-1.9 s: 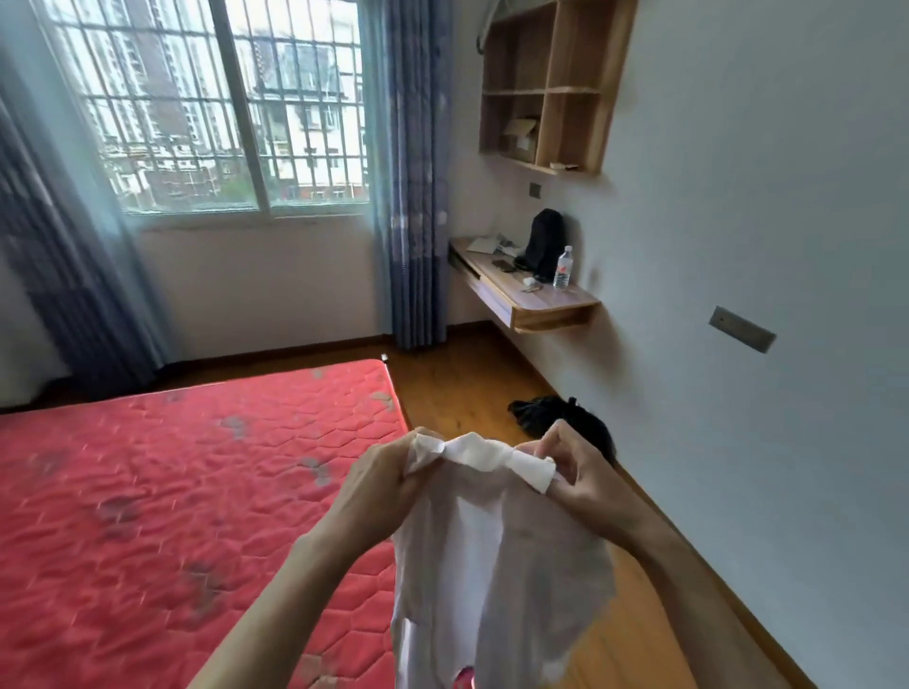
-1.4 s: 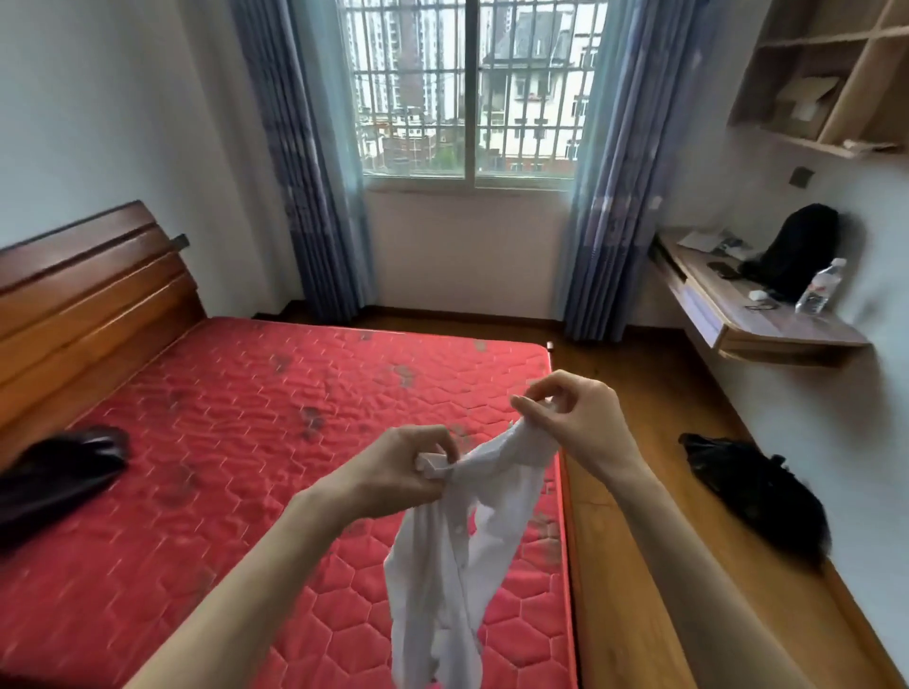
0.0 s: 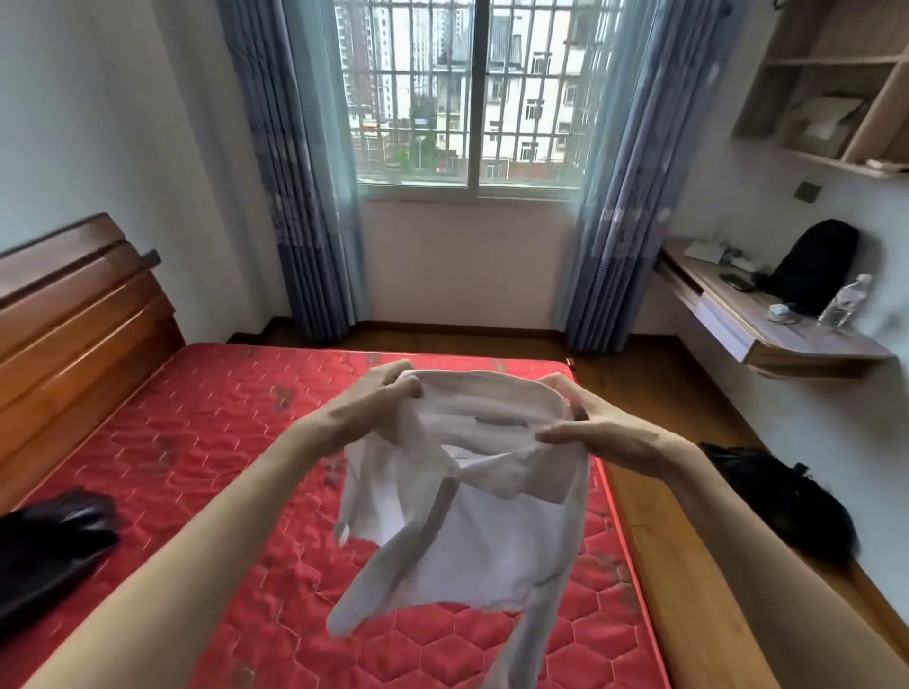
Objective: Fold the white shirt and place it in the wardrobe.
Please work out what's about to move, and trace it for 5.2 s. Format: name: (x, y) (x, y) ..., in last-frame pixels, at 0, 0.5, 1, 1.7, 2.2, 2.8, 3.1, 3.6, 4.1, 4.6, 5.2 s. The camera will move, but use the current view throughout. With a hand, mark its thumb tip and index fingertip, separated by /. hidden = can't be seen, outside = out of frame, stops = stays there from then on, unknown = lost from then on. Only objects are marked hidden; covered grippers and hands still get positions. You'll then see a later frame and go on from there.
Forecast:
white long-sleeved shirt: (469, 504) (419, 479) (358, 393) (343, 438) (356, 511) (385, 562) (394, 559) (395, 563) (408, 563) (424, 551) (441, 528)
left hand: (423, 391)/(415, 400) (336, 379)/(318, 383) (311, 342)/(296, 340) (277, 370)/(246, 372) (309, 401)/(294, 413) (350, 492)/(339, 495) (349, 479)/(342, 486) (392, 524)/(401, 512) (459, 518)/(462, 504) (487, 530)/(494, 513) (509, 539)/(509, 513)
right hand: (533, 436)/(520, 395) (498, 372)/(493, 377) (501, 300)/(500, 292) (475, 369)/(482, 407) (466, 412)/(466, 426) (456, 498)/(462, 501) (451, 483)/(459, 489) (479, 525)/(491, 523) (528, 548)/(537, 552) (566, 545)/(565, 550) (610, 532)/(614, 532)

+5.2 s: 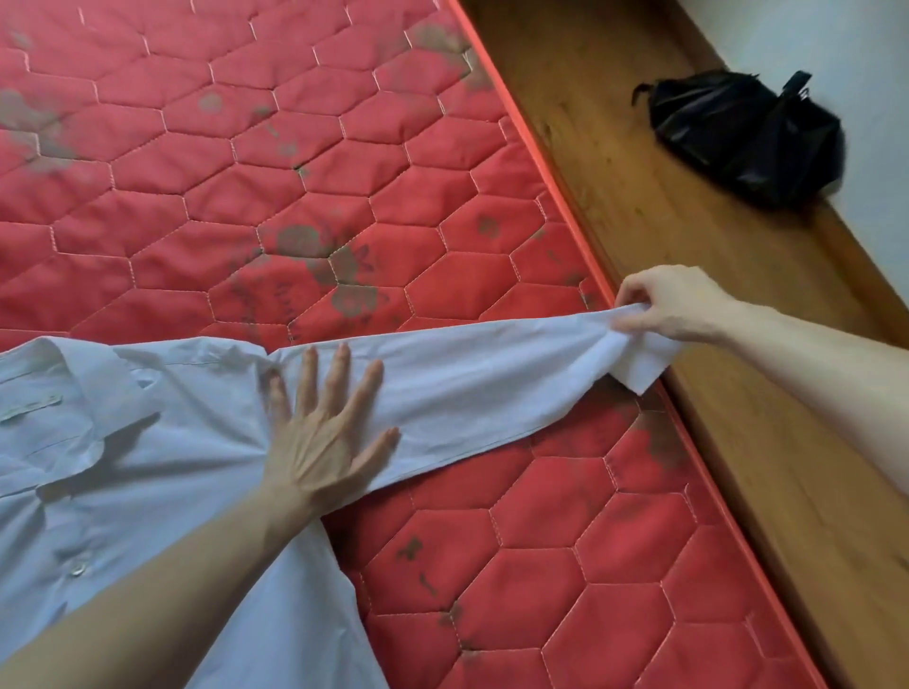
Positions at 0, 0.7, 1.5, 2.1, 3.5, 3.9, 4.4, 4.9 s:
white long-sleeved shirt: (185, 511) (200, 493) (158, 559) (189, 600) (300, 552) (261, 531) (224, 537) (190, 563)
left hand: (392, 428)/(375, 363) (412, 414)/(388, 355) (385, 424)/(360, 380) (81, 551)/(123, 540) outside outside outside outside
right hand: (615, 323)/(623, 319) (671, 291)/(679, 301) (659, 313)/(667, 317) (7, 477)/(20, 469) outside outside outside outside

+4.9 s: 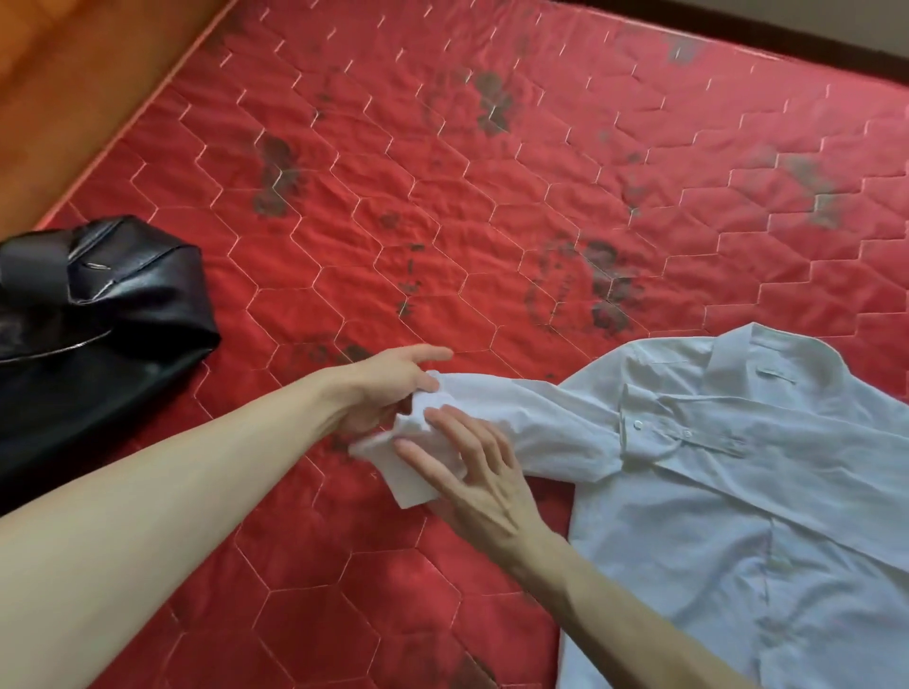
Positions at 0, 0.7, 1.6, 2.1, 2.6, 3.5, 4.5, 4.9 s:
white long-sleeved shirt: (739, 526) (721, 574) (682, 558) (665, 550) (653, 562) (653, 562) (653, 562) (664, 574)
left hand: (432, 388)/(456, 365) (616, 412)/(600, 411) (657, 375)/(632, 373) (646, 447)/(635, 396) (693, 538)/(702, 494) outside/(610, 674) outside outside
right hand: (431, 461)/(405, 431) (883, 417)/(897, 429) outside (868, 499)/(877, 463) (903, 557)/outside outside outside outside

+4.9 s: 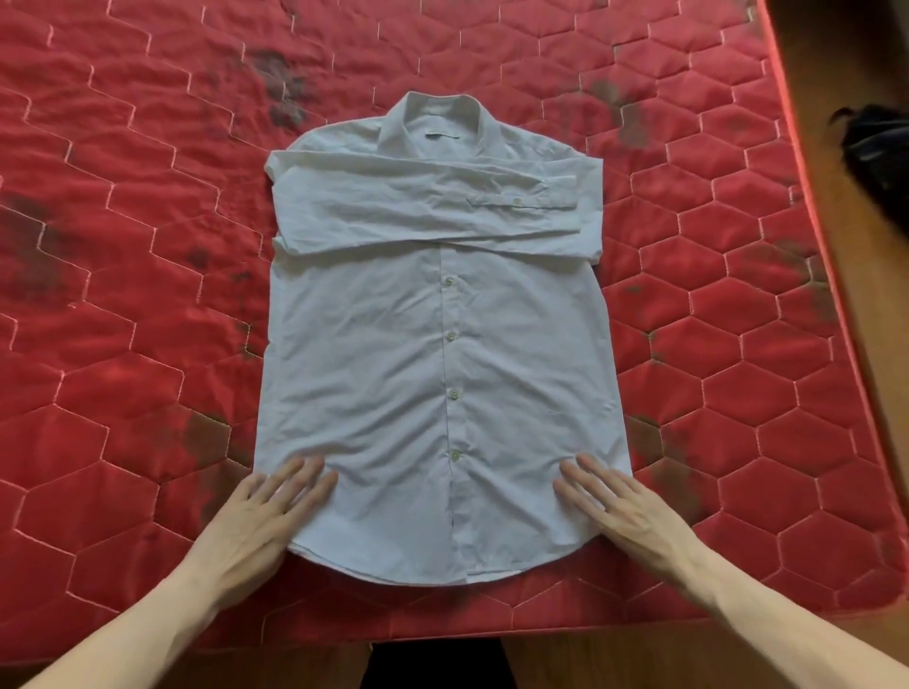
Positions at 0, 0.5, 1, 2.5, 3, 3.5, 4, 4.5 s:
white long-sleeved shirt: (443, 348) (438, 310) (435, 290) (434, 267) (438, 268) (437, 260) (431, 200) (429, 185)
left hand: (259, 526)/(324, 474) (318, 395)/(339, 397) (291, 279)/(297, 283) (356, 319)/(342, 278) (302, 393)/(353, 361) (238, 401)/(332, 337) (244, 240)/(272, 248) (270, 115)/(267, 128)
right hand: (602, 503)/(563, 482) (613, 397)/(597, 387) (593, 268)/(588, 278) (542, 306)/(557, 272) (567, 394)/(552, 346) (634, 377)/(586, 336) (621, 259)/(605, 254) (593, 131)/(595, 153)

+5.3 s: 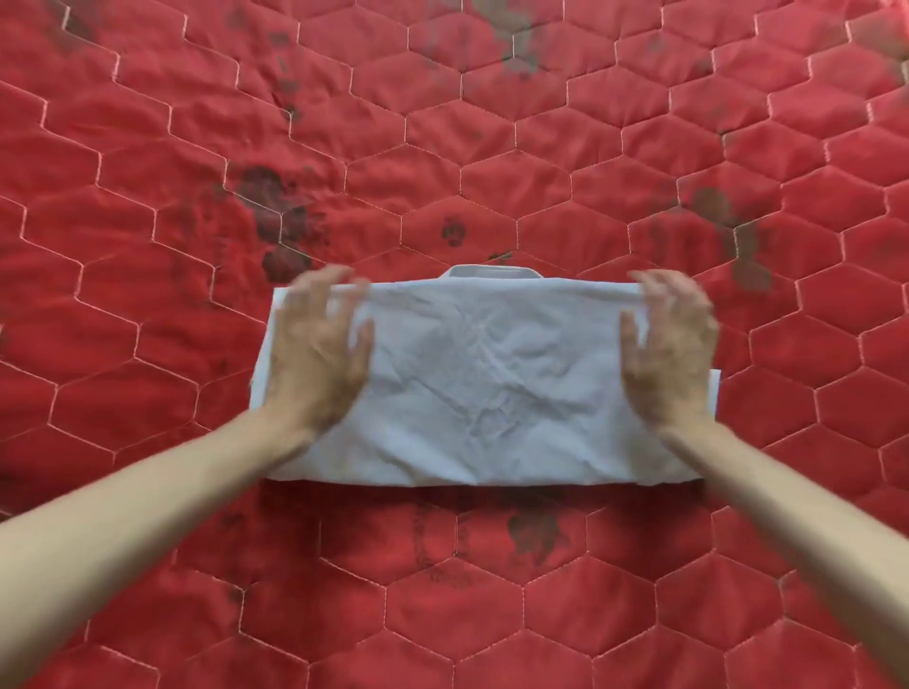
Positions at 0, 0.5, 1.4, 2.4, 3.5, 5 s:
white long-sleeved shirt: (483, 379) (483, 370) (491, 382) (372, 381) (363, 377) (352, 463)
left hand: (368, 317)/(362, 280) (445, 351)/(437, 294) (377, 458)/(369, 397) (251, 358)/(304, 373) (298, 426)/(307, 370) (262, 462)/(243, 459)
right hand: (629, 309)/(639, 275) (578, 333)/(604, 292) (660, 415)/(701, 421) (323, 400)/(337, 337) (393, 380)/(409, 323) (449, 432)/(448, 431)

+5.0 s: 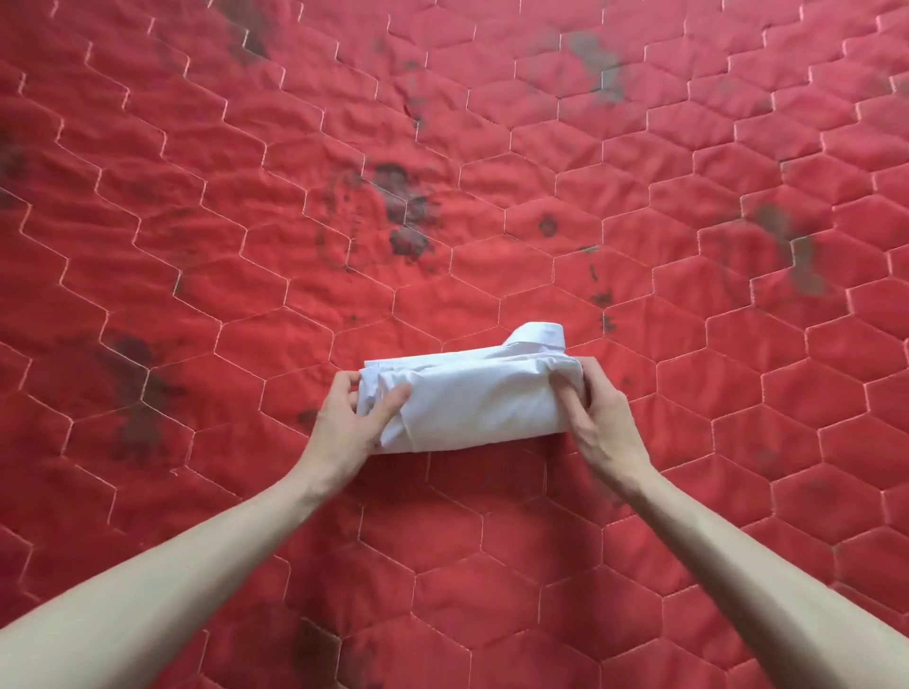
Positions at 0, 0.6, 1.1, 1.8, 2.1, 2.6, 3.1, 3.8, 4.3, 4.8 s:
white long-sleeved shirt: (472, 398) (469, 371) (468, 377) (479, 388) (484, 410) hidden hidden hidden hidden hidden
left hand: (407, 385)/(381, 388) (430, 356)/(426, 327) (430, 375)/(406, 337) (419, 363)/(411, 372) (407, 393)/(409, 399) unknown
right hand: (557, 376)/(554, 377) (544, 323)/(557, 307) (515, 348)/(531, 308) (535, 358)/(533, 365) (563, 369)/(554, 376) unknown

